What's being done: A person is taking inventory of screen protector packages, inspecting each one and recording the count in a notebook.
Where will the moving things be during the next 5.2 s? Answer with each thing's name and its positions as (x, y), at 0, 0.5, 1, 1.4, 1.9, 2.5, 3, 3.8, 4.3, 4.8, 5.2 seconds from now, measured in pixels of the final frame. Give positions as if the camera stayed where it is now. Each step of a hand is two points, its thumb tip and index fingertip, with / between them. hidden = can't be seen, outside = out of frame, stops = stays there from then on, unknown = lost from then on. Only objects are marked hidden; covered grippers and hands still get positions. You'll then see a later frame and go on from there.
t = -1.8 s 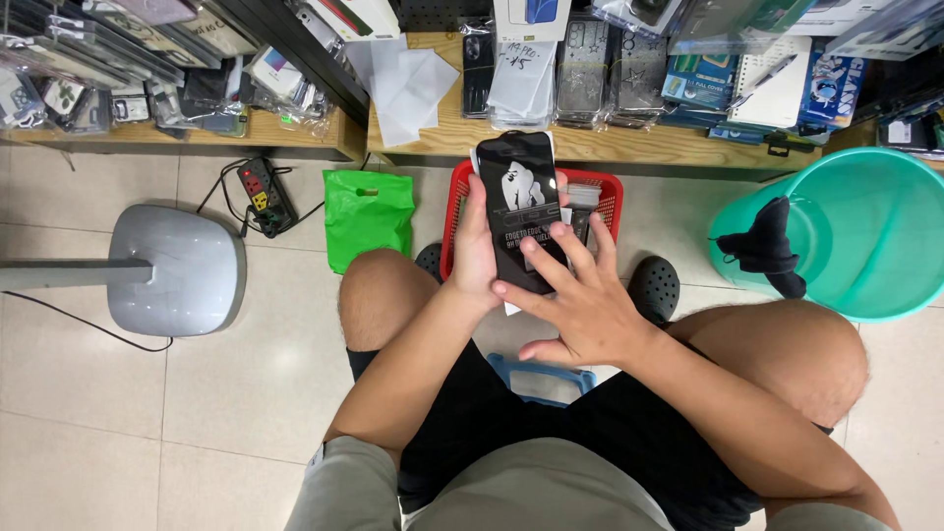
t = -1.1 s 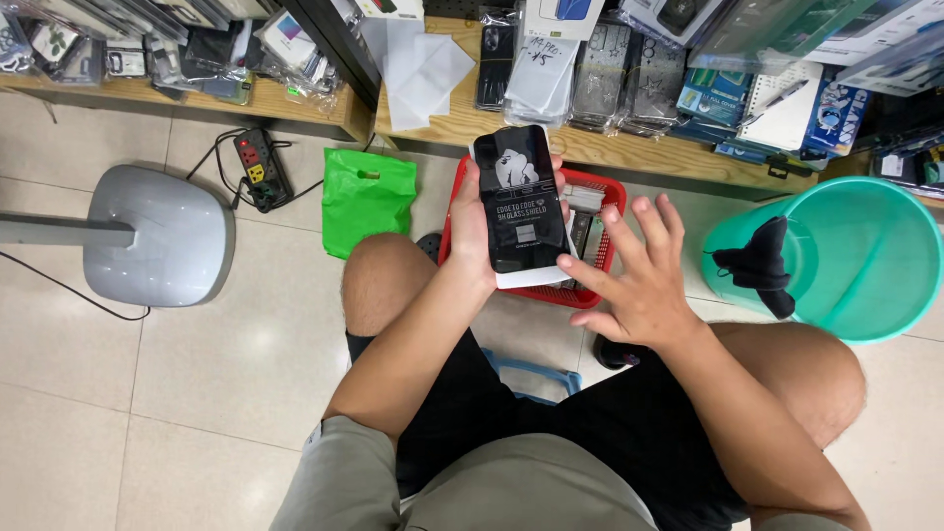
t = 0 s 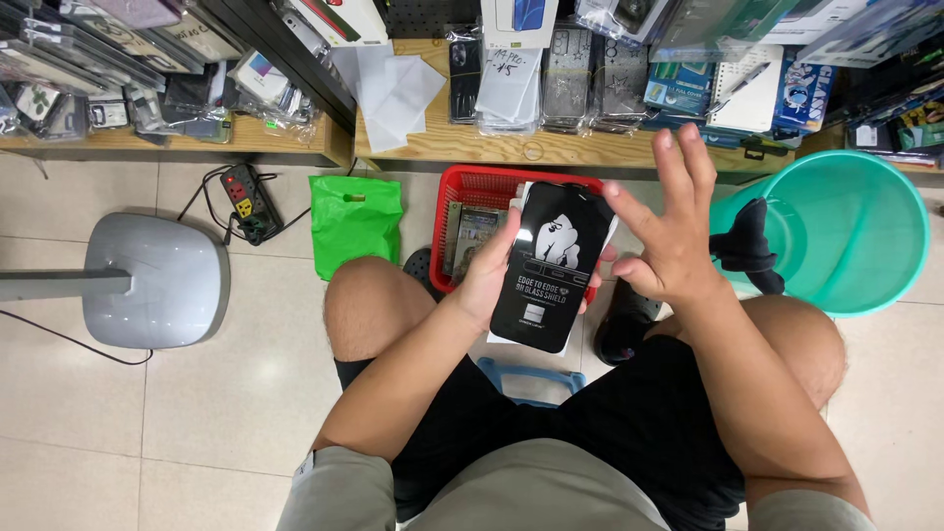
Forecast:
black glass screen protector: (552, 265) (556, 256) (554, 251) (552, 257) (545, 257) (509, 216) (509, 212) (527, 214) (522, 209) (637, 182) (739, 174)
white paper sleeve: (519, 265) (532, 258) (525, 251) (537, 279) (532, 259) (485, 224) (503, 292) (497, 227) (496, 222) (527, 221) (505, 216)
left hand: (518, 195)/(587, 238) (531, 224)/(564, 194) (529, 228)/(571, 200) (549, 231)/(569, 195) (528, 205)/(549, 186) (483, 172)/(509, 178) (464, 173)/(539, 177) (501, 183)/(535, 169) (501, 188)/(512, 152) (499, 201)/(521, 182) (481, 191)/(489, 175)
right hand: (616, 280)/(601, 190) (553, 275)/(558, 188) (596, 251)/(598, 166) (562, 279)/(564, 198) (550, 293)/(540, 221) (519, 354)/(493, 302) (523, 332)/(501, 293) (526, 334)/(503, 264) (547, 271)/(567, 247) (662, 209)/(665, 139) (805, 192)/(691, 163)

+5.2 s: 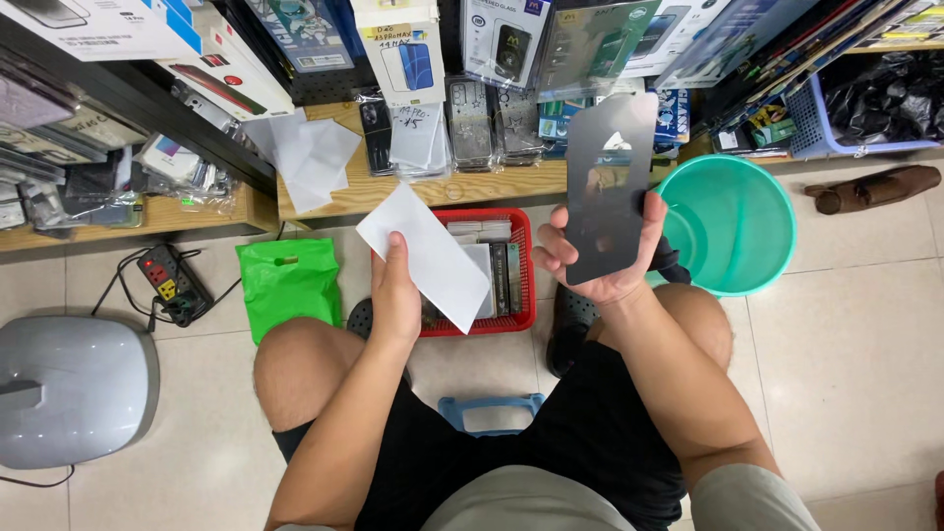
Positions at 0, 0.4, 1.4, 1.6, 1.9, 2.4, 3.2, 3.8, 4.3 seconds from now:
black glass screen protector: (608, 189) (604, 192) (537, 231) (558, 230) (569, 250) (540, 241) (556, 314) (542, 296) (492, 229)
white paper sleeve: (425, 255) (427, 260) (457, 272) (456, 275) (458, 275) (459, 272) (464, 277) (455, 274) (456, 270)
left hand: (396, 235)/(404, 219) (400, 240)/(417, 229) (446, 244)/(456, 231) (446, 245)/(455, 230) (447, 245)/(459, 232) (454, 244)/(468, 229) (453, 249)/(466, 237) (450, 247)/(451, 231) (444, 246)/(447, 227)
right hand: (662, 196)/(567, 185) (652, 197)/(560, 199) (569, 287)/(522, 195) (602, 272)/(537, 194) (615, 288)/(538, 230) (592, 242)/(522, 193) (600, 353)/(521, 232) (580, 361)/(500, 214) (475, 274)/(510, 185)

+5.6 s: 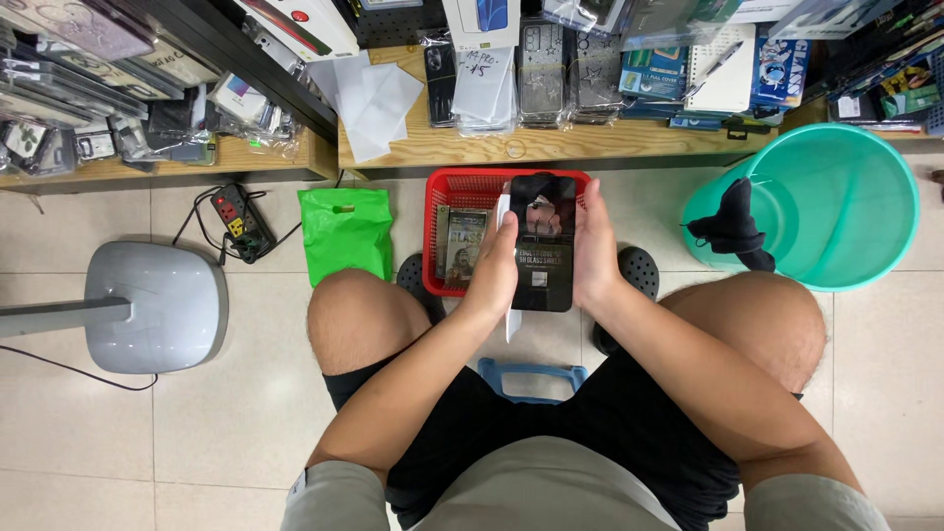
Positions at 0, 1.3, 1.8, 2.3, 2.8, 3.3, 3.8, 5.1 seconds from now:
black glass screen protector: (541, 243) (642, 182) (616, 185) hidden hidden hidden hidden hidden
white paper sleeve: (507, 265) (559, 285) (564, 294) (526, 266) (539, 199) (538, 247) hidden hidden
stack of white sleeved screen protectors: (536, 236) (536, 236) (536, 236) (536, 236) (536, 236) (530, 231) (539, 210) outside
left hand: (509, 206)/(501, 189) (571, 264)/(567, 271) (567, 256)/(574, 262) (519, 217)/(522, 216) (480, 185)/(458, 175) (521, 250)/(497, 239) (534, 248)/(510, 237) (497, 231)/(497, 191)
right hand: (593, 182)/(538, 187) (737, 138)/(649, 84) (702, 147)/(639, 89) (577, 189)/(526, 201) (540, 207)/(545, 198) (542, 252)/(553, 251) (536, 246)/(545, 250) (511, 254)/(528, 245)

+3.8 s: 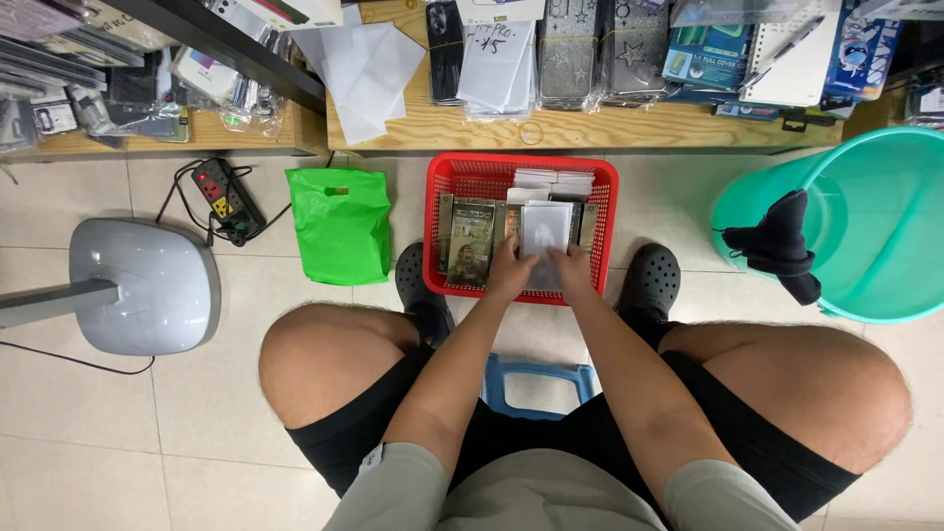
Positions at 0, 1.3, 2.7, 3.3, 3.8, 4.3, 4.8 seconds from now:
stack of white sleeved screen protectors: (544, 243) (415, 503) (484, 473) (518, 507) outside outside outside
left hand: (538, 253)/(513, 236) (488, 323)/(491, 261) (465, 301)/(477, 285) (464, 306)/(482, 293) (439, 323)/(472, 296) (418, 434)/(329, 367) (491, 386)/(324, 347)
right hand: (541, 245)/(550, 247) (507, 318)/(528, 299) (557, 302)/(563, 276) (578, 303)/(578, 276) (508, 335)/(502, 313) (391, 401)/(381, 383) (422, 382)/(426, 361)

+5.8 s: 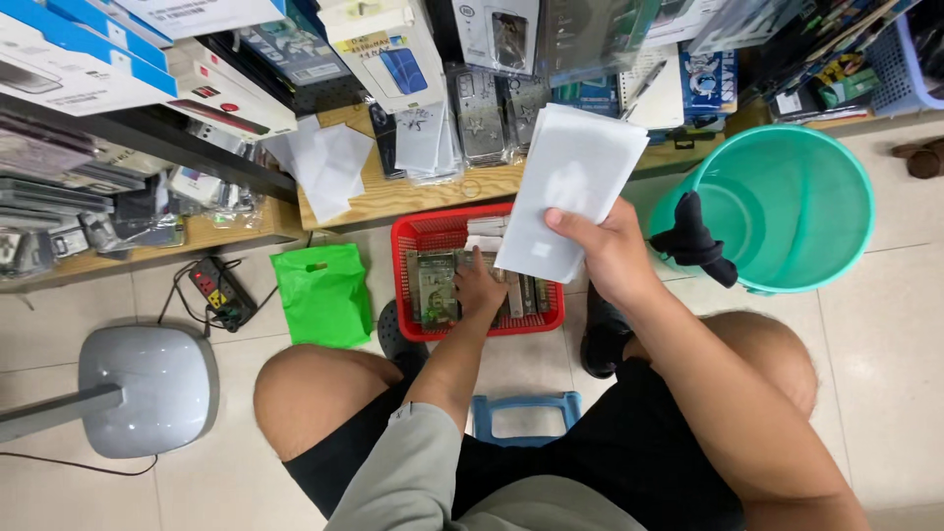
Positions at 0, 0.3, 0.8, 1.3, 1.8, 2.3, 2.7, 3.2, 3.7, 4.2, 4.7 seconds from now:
stack of white sleeved screen protectors: (569, 192) (598, 173) (564, 186) (542, 168) (519, 192) (508, 205) (489, 201) (480, 229) (454, 262) (453, 278) hidden
holographic King Kong Glass box: hidden (494, 224) (439, 235) (465, 261) (484, 335) (478, 329) (477, 323) (474, 313) (461, 292) (457, 294) (455, 307)
left hand: (509, 283)/(473, 248) (503, 256)/(483, 193) (445, 267)/(412, 209) (470, 289)/(444, 225) (494, 310)/(480, 266) (495, 306)/(471, 268) (490, 299)/(466, 259) (484, 294)/(456, 256) (472, 291)/(436, 255) (469, 287)/(438, 254) (445, 279)/(409, 251)
right hand: (547, 213)/(554, 199) (573, 192)/(575, 166) (544, 206)/(541, 176) (522, 191)/(517, 173) (505, 220)/(495, 196) (497, 233)/(499, 206) (498, 213)/(522, 147) (491, 239)/(486, 200) (466, 274)/(460, 255) (451, 291)/(464, 274) (483, 255)/(475, 239)

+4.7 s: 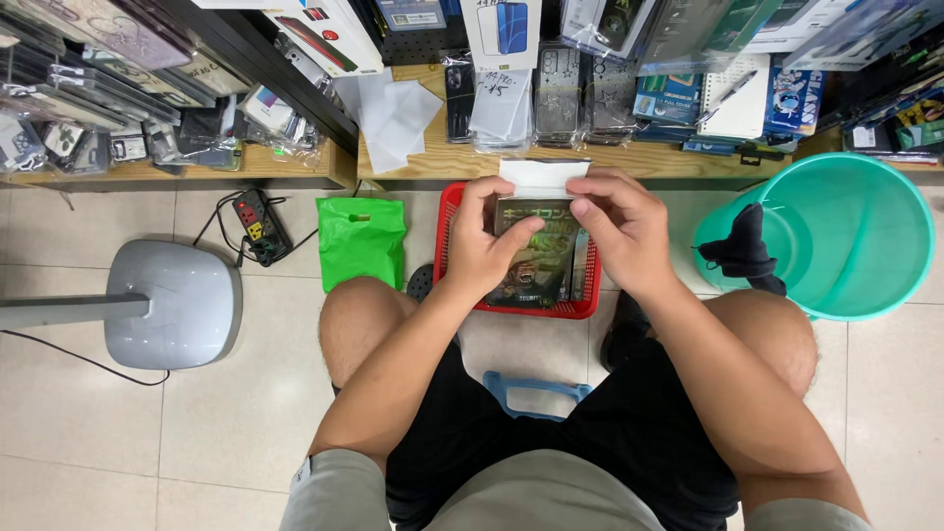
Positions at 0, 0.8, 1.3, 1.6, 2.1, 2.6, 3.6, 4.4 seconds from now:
holographic King Kong Glass box: (537, 248) (544, 256) (549, 258) (547, 261) (545, 263) (398, 299) (393, 338) (342, 373)
grey ballpoint pen: (727, 96) (727, 96) (727, 96) (727, 96) (727, 96) (727, 96) hidden outside
left hand: (535, 217)/(504, 184) (517, 202)/(531, 186) (525, 201)/(537, 189) (547, 208)/(535, 198) (540, 197)/(526, 191) (363, 220)/(357, 225) (367, 286)/(360, 276) (429, 382)/(489, 307)
right hand: (575, 201)/(570, 185) (585, 192)/(574, 182) (585, 189)/(575, 182) (590, 183)/(573, 190) (596, 178)/(568, 181) (712, 142)/(720, 100) unknown

